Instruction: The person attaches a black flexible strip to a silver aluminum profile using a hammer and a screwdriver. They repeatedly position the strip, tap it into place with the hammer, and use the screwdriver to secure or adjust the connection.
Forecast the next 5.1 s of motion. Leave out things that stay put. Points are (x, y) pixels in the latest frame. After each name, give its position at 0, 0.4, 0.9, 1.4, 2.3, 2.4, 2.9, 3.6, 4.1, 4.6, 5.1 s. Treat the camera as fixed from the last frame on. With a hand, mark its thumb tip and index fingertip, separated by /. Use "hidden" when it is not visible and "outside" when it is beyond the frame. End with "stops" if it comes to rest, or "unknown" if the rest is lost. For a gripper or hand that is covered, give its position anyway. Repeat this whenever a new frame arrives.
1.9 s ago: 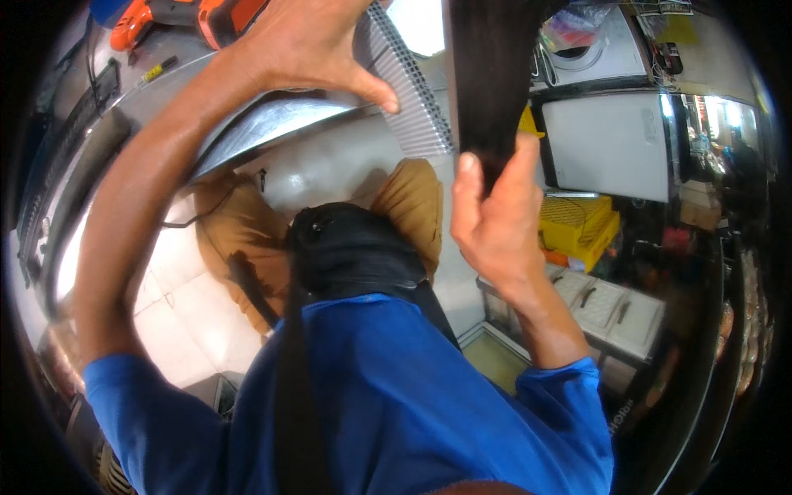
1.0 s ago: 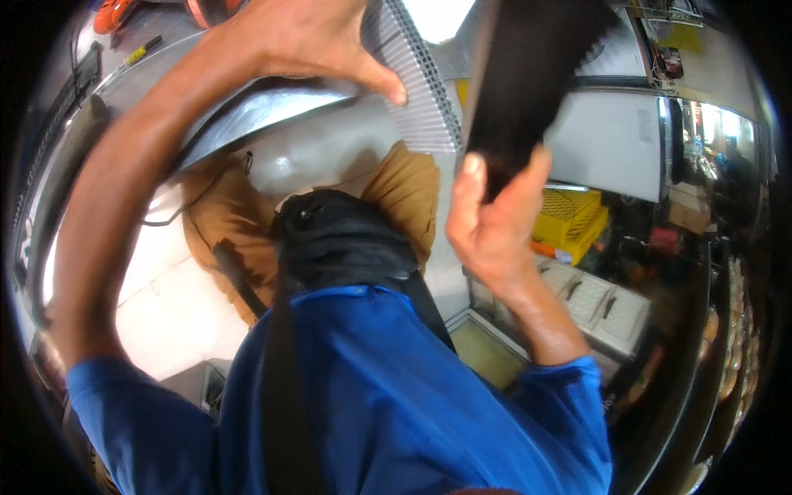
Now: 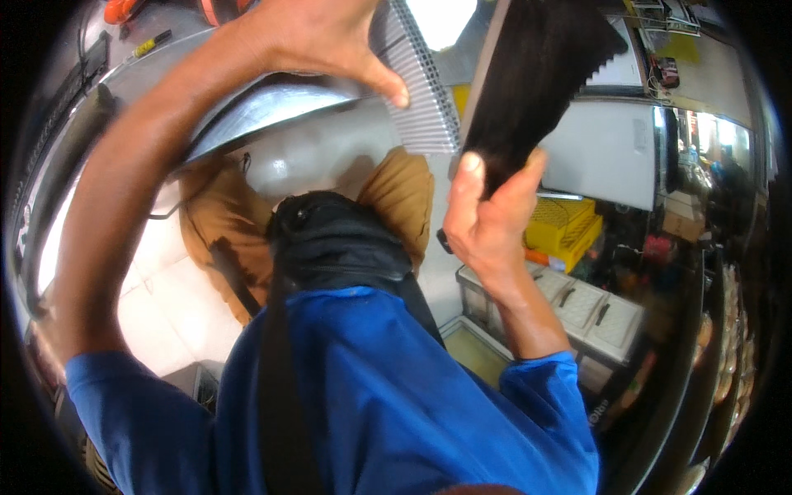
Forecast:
black cleaver with serrated spine: (526, 89) (522, 83) (549, 104) (491, 71) (482, 181) (477, 193) (531, 158) (526, 191) (526, 213) (514, 193) (497, 214)
ribbed silver aluminum strip: (411, 68) (410, 65) (424, 63) (412, 59) (409, 39) (409, 38) (405, 42) (413, 51) stops
left hand: (394, 87)/outside (389, 81)/outside (400, 80)/outside (388, 81)/outside (390, 75)/outside (391, 75)/outside (387, 72)/outside (393, 77)/outside (392, 66)/outside stops
right hand: (459, 160)/(493, 146) (482, 147)/(494, 137) (472, 157)/(505, 142) (469, 147)/(491, 139) (479, 202)/(474, 203) (477, 203)/(465, 205) (523, 181)/(573, 100) (518, 213)/(549, 118) (520, 187)/(556, 106) (514, 200)/(513, 128) (495, 168)/(500, 130)

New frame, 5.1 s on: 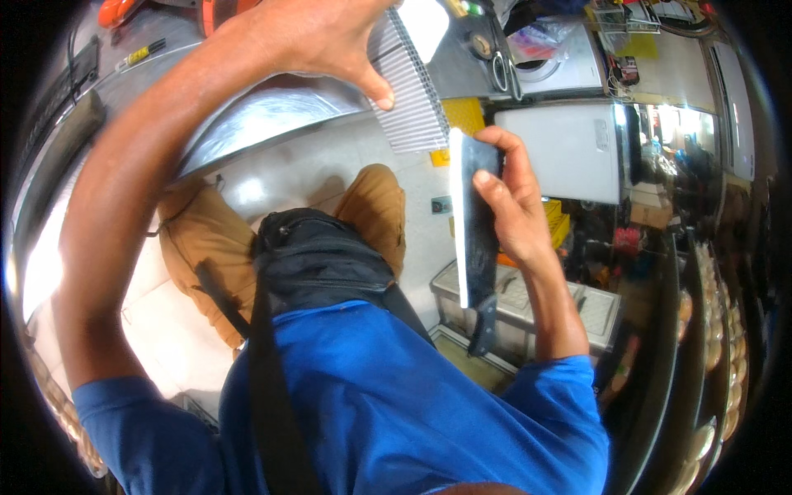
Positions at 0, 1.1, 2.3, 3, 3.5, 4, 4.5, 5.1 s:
black cleaver with serrated spine: (476, 217) (439, 217) (442, 112) (464, 172) (466, 161) (461, 159) (464, 150) (468, 151)
ribbed silver aluminum strip: (400, 69) (369, 58) (303, 14) stops
left hand: (373, 81)/outside (392, 76)/(379, 26) (277, 150)/(225, 92) (525, 129)/(450, 99) (548, 122)/(470, 100) (524, 105)/(447, 104) (512, 87)/(441, 95) (512, 84)/(440, 94)
right hand: (473, 174)/(474, 138) (445, 173)/(446, 144) (436, 132)/(423, 65) (426, 141)/(408, 115) (468, 130)/(457, 121) (475, 167)/(461, 137) (485, 158)/(464, 127) (488, 159)/(474, 136)

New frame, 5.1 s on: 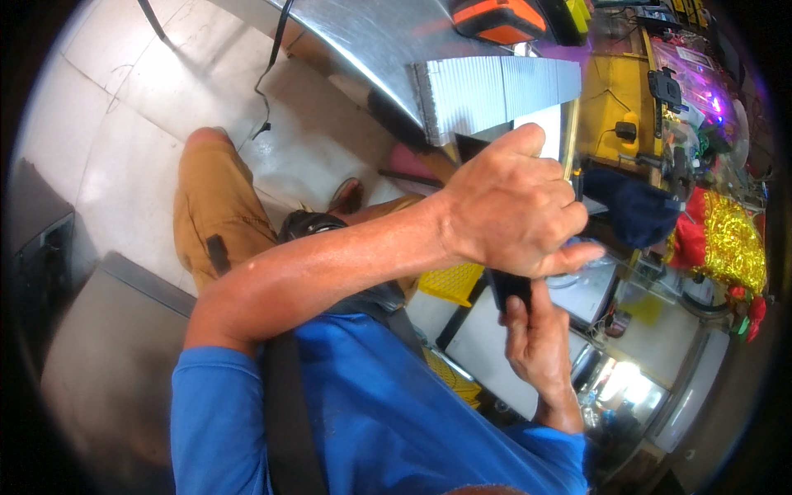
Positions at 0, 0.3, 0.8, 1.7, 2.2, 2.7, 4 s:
black cleaver with serrated spine: (507, 281) (529, 277) (553, 279) (578, 279) (555, 276) (499, 141) (602, 203)
left hand: (584, 256)/(537, 223) (588, 247)/(534, 215) (600, 250)/(544, 217) (619, 202)/(568, 207) (592, 221)/(553, 208) (570, 244)/(529, 221) (608, 116)/(561, 111)
right hand: (509, 300)/(513, 275) (531, 300)/(540, 277) (554, 309)/(571, 273) (581, 334)/(598, 266) (548, 307)/(569, 270) (510, 301)/(531, 278) (641, 286)/(664, 223)

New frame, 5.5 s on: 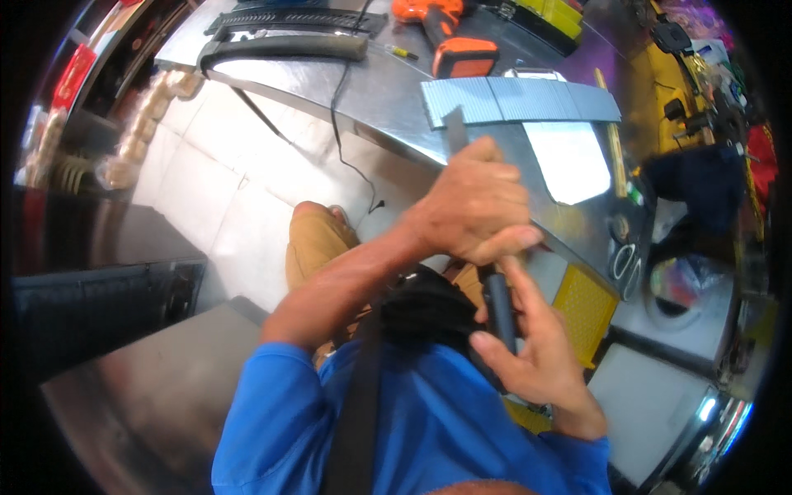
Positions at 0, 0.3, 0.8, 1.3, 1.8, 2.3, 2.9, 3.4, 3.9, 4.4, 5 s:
black cleaver with serrated spine: (476, 204) (507, 184) (504, 121) (476, 117) (461, 114) (471, 119) (469, 118) (465, 122) (460, 126) (465, 145) (639, 154)
ribbed silver aluminum strip: (526, 100) (526, 100) (533, 125) (523, 127) (519, 128) (521, 131) (518, 128) (512, 126) (512, 126) (522, 127) (537, 133)
left hand: (532, 236)/(499, 225) (416, 116)/(413, 67) (441, 179)/(428, 125) (444, 181)/(424, 126) (449, 182)/(428, 126) (449, 182)/(430, 128) (451, 182)/(430, 125) (521, 143)/(526, 66) (523, 24)/(470, 50) (518, 57)/(485, 77) (525, 142)/(537, 76)
right hand: (478, 335)/(499, 257) (496, 317)/(511, 266) (486, 207)/(496, 200) (474, 190)/(484, 178) (476, 190)/(487, 187) (478, 192)/(489, 183) (475, 193)/(487, 180) (476, 190)/(491, 181) (474, 191)/(487, 180) (467, 203)/(480, 195) (605, 194)/(606, 184)

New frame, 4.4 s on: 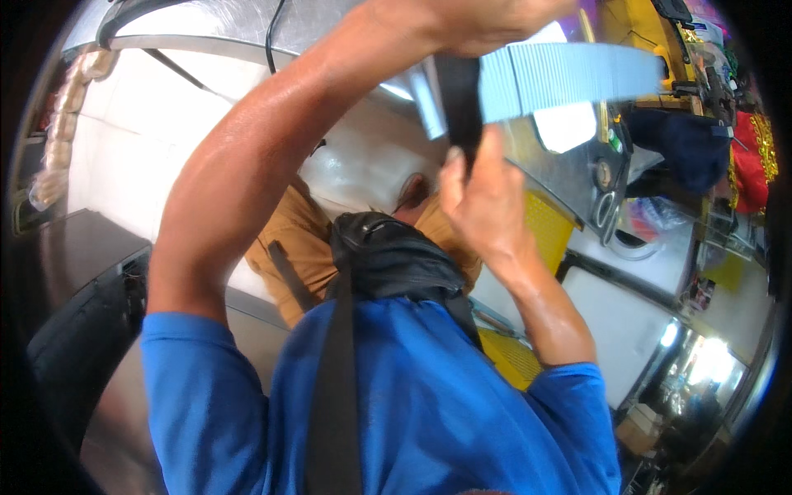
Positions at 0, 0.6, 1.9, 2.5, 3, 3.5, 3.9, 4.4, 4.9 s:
black cleaver with serrated spine: (459, 84) (645, 121) hidden hidden (652, 127) (579, 127) (539, 117) (546, 104) (523, 96)
ribbed silver aluminum strip: (544, 75) (549, 81) (402, 56) (482, 106) (578, 103) (553, 127) (580, 107) (572, 107) (559, 106)
left hand: outside/(498, 7) (526, 86)/(549, 17) (275, 162)/(252, 102) (301, 195)/(303, 134) (490, 127)/(498, 77) (520, 80)/(508, 66) (595, 35)/(575, 27) (479, 154)/(498, 112) (477, 154)/(486, 104)
right hand: (452, 150)/(468, 141) (604, 153)/(606, 142) (568, 95)/(584, 80) (596, 56)/(602, 45) (629, 139)/(651, 125) (550, 189)/(559, 178) (533, 170)/(549, 148) (529, 175)/(540, 164) (516, 173)/(527, 158)

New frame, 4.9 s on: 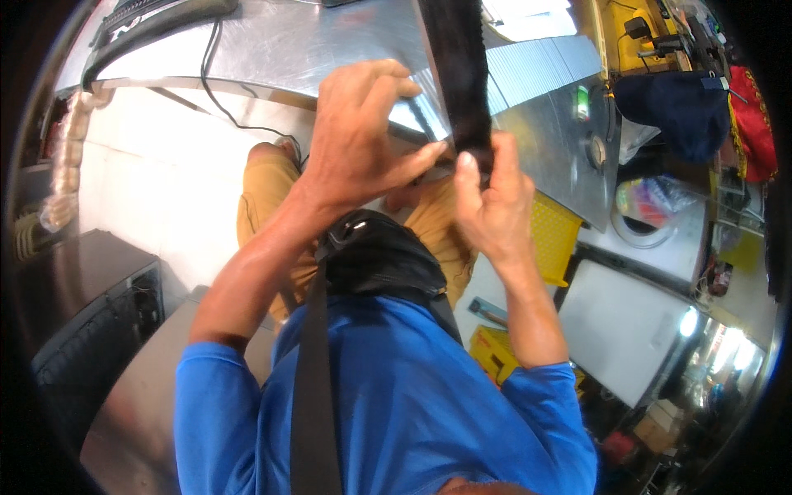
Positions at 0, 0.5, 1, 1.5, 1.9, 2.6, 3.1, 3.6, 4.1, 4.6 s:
black cleaver with serrated spine: (459, 72) (456, 87) (465, 96) (463, 97) (468, 108) (462, 103) (463, 97) (449, 53) (450, 51) (454, 62)
left hand: (423, 142)/(415, 87) (559, 30)/outside outside/(495, 5) outside/(492, 2) outside/(498, 3) outside/(484, 7) outside/(495, 3) (406, 124)/(406, 62) (418, 129)/(412, 64) (413, 130)/(405, 70)
right hand: (465, 156)/(475, 138) (458, 152)/(476, 138) (458, 155)/(476, 150) (463, 155)/(480, 149) (461, 158)/(479, 155) (462, 158)/(481, 154) (460, 154)/(478, 150) (447, 142)/(463, 139) (444, 141)/(457, 140) (446, 140)/(458, 131)

